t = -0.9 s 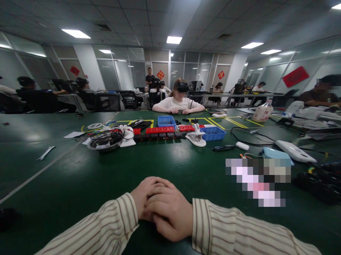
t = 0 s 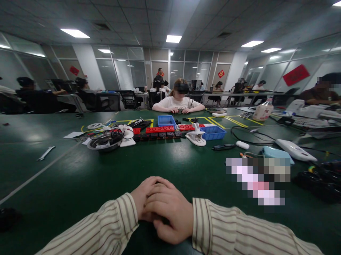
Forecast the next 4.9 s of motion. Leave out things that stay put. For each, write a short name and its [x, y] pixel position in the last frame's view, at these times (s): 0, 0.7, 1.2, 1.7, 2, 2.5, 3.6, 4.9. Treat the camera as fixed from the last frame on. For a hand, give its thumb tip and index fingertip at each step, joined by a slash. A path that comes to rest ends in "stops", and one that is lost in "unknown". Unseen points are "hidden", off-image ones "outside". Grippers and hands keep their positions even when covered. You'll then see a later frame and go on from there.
left hand: [161, 219]/[168, 188] [160, 215]/[166, 196] [161, 219]/[166, 189] [159, 219]/[167, 195] [161, 220]/[168, 186] [158, 212]/[162, 198] [157, 216]/[162, 201] [160, 217]/[167, 191]
right hand: [157, 224]/[146, 218] [160, 219]/[155, 220] [147, 214]/[154, 196] [161, 220]/[152, 219] [153, 213]/[150, 199] [154, 207]/[154, 200] [159, 214]/[154, 213] [159, 217]/[152, 208]

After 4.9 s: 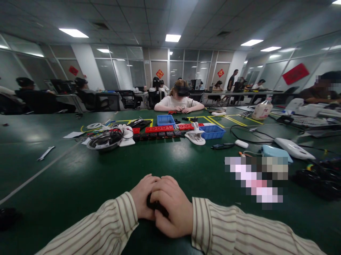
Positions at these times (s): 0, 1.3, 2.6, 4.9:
black plastic ring nut: [157, 205] [161, 195] [163, 197] [164, 194]
left hand: [159, 216]/[166, 190] [164, 222]/[165, 186] [164, 216]/[164, 192] [165, 209]/[165, 192]
right hand: [157, 215]/[151, 207] [147, 206]/[157, 190] [157, 204]/[159, 193] unknown

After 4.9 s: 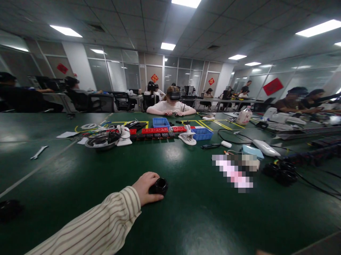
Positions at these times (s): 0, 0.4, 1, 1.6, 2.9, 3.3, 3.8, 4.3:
black plastic ring nut: [160, 185] [161, 185] [160, 186] hidden [160, 192] [161, 192] [162, 191] [158, 195]
left hand: [162, 196]/[161, 183] [162, 198]/[161, 183] [162, 201]/[161, 184] [161, 197]/[163, 184] [164, 204]/[164, 181] [159, 203]/[164, 190] [164, 212]/[165, 178] [159, 203]/[162, 191]

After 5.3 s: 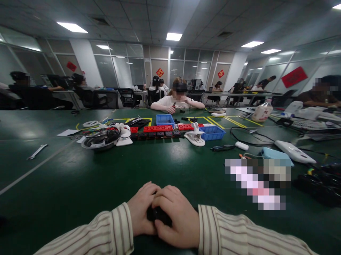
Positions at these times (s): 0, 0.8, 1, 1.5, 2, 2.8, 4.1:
black threaded fitting body: [157, 215] [155, 188] [155, 189] [235, 217] outside hidden hidden
black plastic ring nut: [160, 214] [179, 174] [181, 174] [180, 176] [180, 176] [180, 176] outside
left hand: [160, 227]/[164, 208] [157, 194]/[155, 175] [150, 182]/[150, 171] [144, 176]/[140, 164] stops
right hand: [158, 224]/[152, 212] [171, 176]/[176, 169] [177, 176]/[178, 169] [147, 213]/[140, 199] outside outside outside

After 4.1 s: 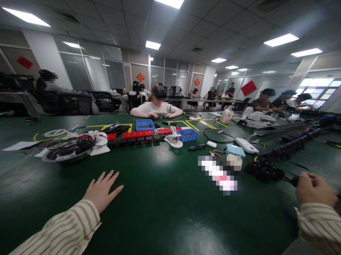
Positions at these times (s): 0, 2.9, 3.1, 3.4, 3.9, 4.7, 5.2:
black fitting with ring nut: hidden hidden hidden hidden [152, 188] [143, 193] [140, 183]
right hand: [304, 177]/[300, 177] [130, 227]/[127, 234] [132, 227]/[126, 230] [152, 185]/[150, 174] [151, 193]/[146, 175] [141, 198]/[135, 187] [136, 186]/[134, 177]

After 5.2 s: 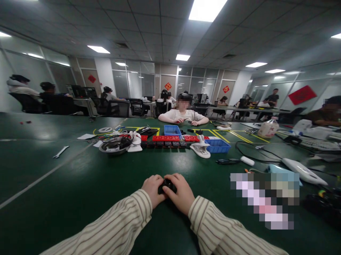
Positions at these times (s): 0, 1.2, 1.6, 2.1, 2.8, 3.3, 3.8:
black fitting with ring nut: [167, 186] [167, 193] [163, 194] [168, 193] [166, 200] [164, 198] [169, 197]
left hand: [165, 192]/[165, 186] [166, 199]/[165, 192] [167, 204]/[168, 197] [167, 201]/[167, 192] [167, 207]/[171, 194] [165, 206]/[168, 197] [171, 211]/[172, 188]
right hand: [165, 188]/[164, 179] [163, 197]/[166, 188] [171, 203]/[171, 208] [162, 197]/[169, 190] [170, 206]/[162, 198] [167, 202]/[163, 198] [168, 200]/[164, 191]

